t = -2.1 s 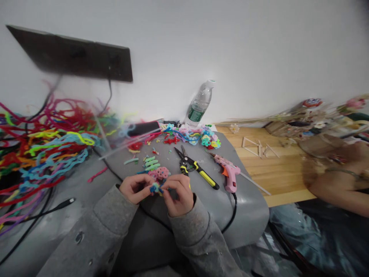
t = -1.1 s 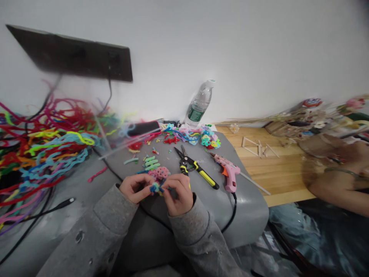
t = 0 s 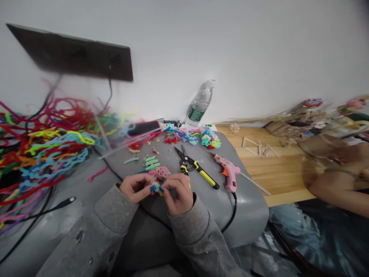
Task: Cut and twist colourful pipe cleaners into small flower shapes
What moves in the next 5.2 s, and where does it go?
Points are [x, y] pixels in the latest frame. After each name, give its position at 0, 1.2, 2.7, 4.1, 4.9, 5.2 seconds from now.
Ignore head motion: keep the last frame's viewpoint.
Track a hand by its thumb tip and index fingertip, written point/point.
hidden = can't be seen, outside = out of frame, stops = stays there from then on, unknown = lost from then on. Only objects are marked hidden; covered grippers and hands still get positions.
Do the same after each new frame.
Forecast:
left hand: [155, 186]/[153, 189] [155, 185]/[153, 189] [154, 187]/[154, 190] [149, 181]/[152, 179] stops

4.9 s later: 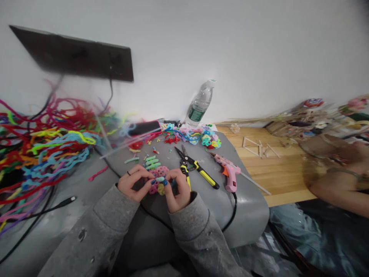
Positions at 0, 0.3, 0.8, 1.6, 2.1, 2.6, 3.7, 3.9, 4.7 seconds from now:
left hand: [152, 181]/[155, 178] [151, 181]/[155, 179] [150, 183]/[154, 182] [153, 184]/[154, 186] [141, 172]/[143, 175] [142, 171]/[144, 173] [144, 171]/[145, 175] [144, 172]/[145, 174] [137, 167]/[139, 170]
right hand: [167, 181]/[165, 184] [167, 181]/[165, 185] [166, 182]/[164, 185] [166, 183]/[164, 186] [172, 180]/[170, 177] [169, 180]/[167, 171] [167, 181]/[168, 165] [164, 182]/[166, 167] [166, 184]/[166, 171]

